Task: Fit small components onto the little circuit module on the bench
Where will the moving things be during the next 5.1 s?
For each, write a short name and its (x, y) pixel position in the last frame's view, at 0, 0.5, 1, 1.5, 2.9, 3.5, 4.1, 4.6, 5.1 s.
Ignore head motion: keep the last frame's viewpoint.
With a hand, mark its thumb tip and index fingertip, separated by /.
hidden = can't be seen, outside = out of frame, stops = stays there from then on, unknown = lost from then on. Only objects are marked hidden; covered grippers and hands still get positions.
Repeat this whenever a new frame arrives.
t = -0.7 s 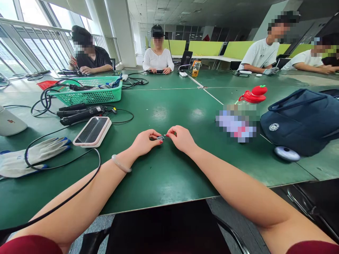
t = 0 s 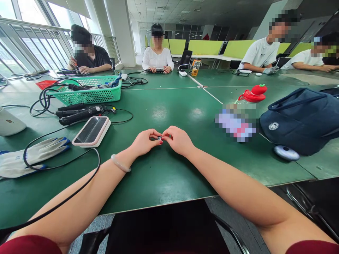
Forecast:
left hand: (164, 142)/(162, 138) (164, 142)/(161, 138) (164, 141)/(162, 138) (164, 141)/(162, 137) (163, 137)/(162, 133) (163, 136)/(163, 132) (163, 137)/(163, 132) (126, 129)/(128, 127) unknown
right hand: (164, 137)/(163, 139) (164, 137)/(162, 139) (164, 136)/(163, 138) (164, 135)/(163, 137) (163, 135)/(161, 133) (162, 137)/(162, 134) (158, 140)/(162, 137) (165, 134)/(167, 131) (166, 132)/(167, 133)

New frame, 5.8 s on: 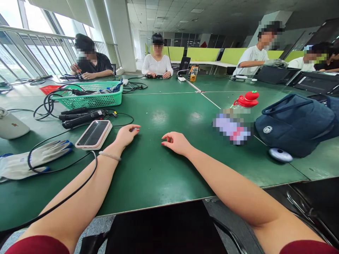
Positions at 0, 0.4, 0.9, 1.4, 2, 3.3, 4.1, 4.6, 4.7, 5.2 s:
left hand: (141, 130)/(141, 128) (163, 137)/(165, 134) (157, 137)/(160, 135) (158, 135)/(160, 133) (159, 141)/(162, 133) (161, 142)/(164, 136) (157, 140)/(162, 137) (161, 138)/(162, 139) stops
right hand: (163, 143)/(163, 140) (160, 147)/(160, 140) (161, 145)/(161, 144) (162, 143)/(162, 145) (164, 137)/(162, 139) (162, 137)/(164, 141) (169, 143)/(168, 141) (169, 144)/(170, 145) stops

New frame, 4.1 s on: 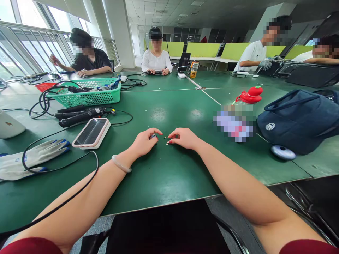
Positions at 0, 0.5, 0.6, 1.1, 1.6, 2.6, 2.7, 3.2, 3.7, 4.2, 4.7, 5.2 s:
left hand: (157, 138)/(161, 135) (160, 136)/(162, 137) (160, 136)/(162, 136) (159, 136)/(162, 136) (158, 136)/(161, 135) (157, 135)/(162, 133) (157, 136)/(162, 133) (159, 138)/(164, 134) (163, 141)/(164, 136) (163, 140)/(164, 134) (160, 137)/(160, 132) (160, 138)/(161, 133)
right hand: (169, 141)/(168, 139) (168, 142)/(170, 143) (169, 142)/(170, 143) (169, 142)/(170, 143) (169, 142)/(170, 143) (169, 141)/(166, 141) (170, 139)/(166, 139) (165, 135)/(162, 136) (163, 138)/(160, 139) (163, 137)/(159, 137) (167, 137)/(165, 135) (165, 136)/(166, 139)

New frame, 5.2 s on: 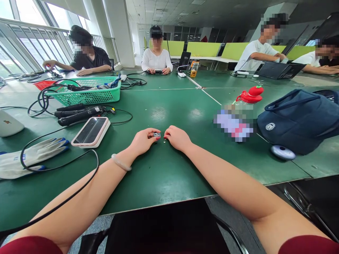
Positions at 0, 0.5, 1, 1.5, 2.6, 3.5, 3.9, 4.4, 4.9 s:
right hand: (165, 135)/(166, 138) (163, 133)/(162, 136) (163, 134)/(161, 135) (156, 145)/(155, 143) (162, 135)/(161, 135) (163, 133)/(160, 134) (167, 134)/(162, 129) (164, 142)/(166, 143) (167, 140)/(168, 143)

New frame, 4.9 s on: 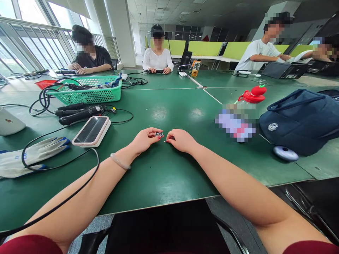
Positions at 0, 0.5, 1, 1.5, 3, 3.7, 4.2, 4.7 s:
tiny silver component: (165, 141) (165, 144) (164, 145) (163, 141) (162, 137) (162, 137) (162, 136) (165, 131)
right hand: (167, 140)/(168, 142) (167, 139)/(168, 141) (166, 143)/(167, 144) (167, 141)/(166, 143) (164, 135)/(163, 138) (164, 135)/(163, 137) (166, 134)/(164, 137) (170, 131)/(169, 134)

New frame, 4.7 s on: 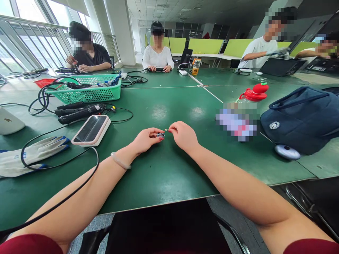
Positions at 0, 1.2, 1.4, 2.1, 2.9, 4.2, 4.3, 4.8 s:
small circuit module: (160, 135) (159, 132) (159, 132) (159, 132) (160, 136) (156, 131) (145, 126) hidden
tiny silver component: (166, 130) (162, 132) (163, 133) (169, 137) (163, 136) hidden hidden hidden
left hand: (164, 139)/(165, 133) (164, 136)/(163, 132) (164, 136)/(164, 132) (163, 133)/(164, 130) (167, 142)/(166, 135) (159, 131)/(160, 127) (149, 128)/(151, 124) (118, 131)/(118, 132)
right hand: (171, 130)/(169, 133) (165, 134)/(163, 135) (165, 133)/(164, 135) (171, 134)/(169, 135) (166, 134)/(165, 137) (161, 135)/(163, 136) (163, 133)/(165, 136) (165, 131)/(165, 135)

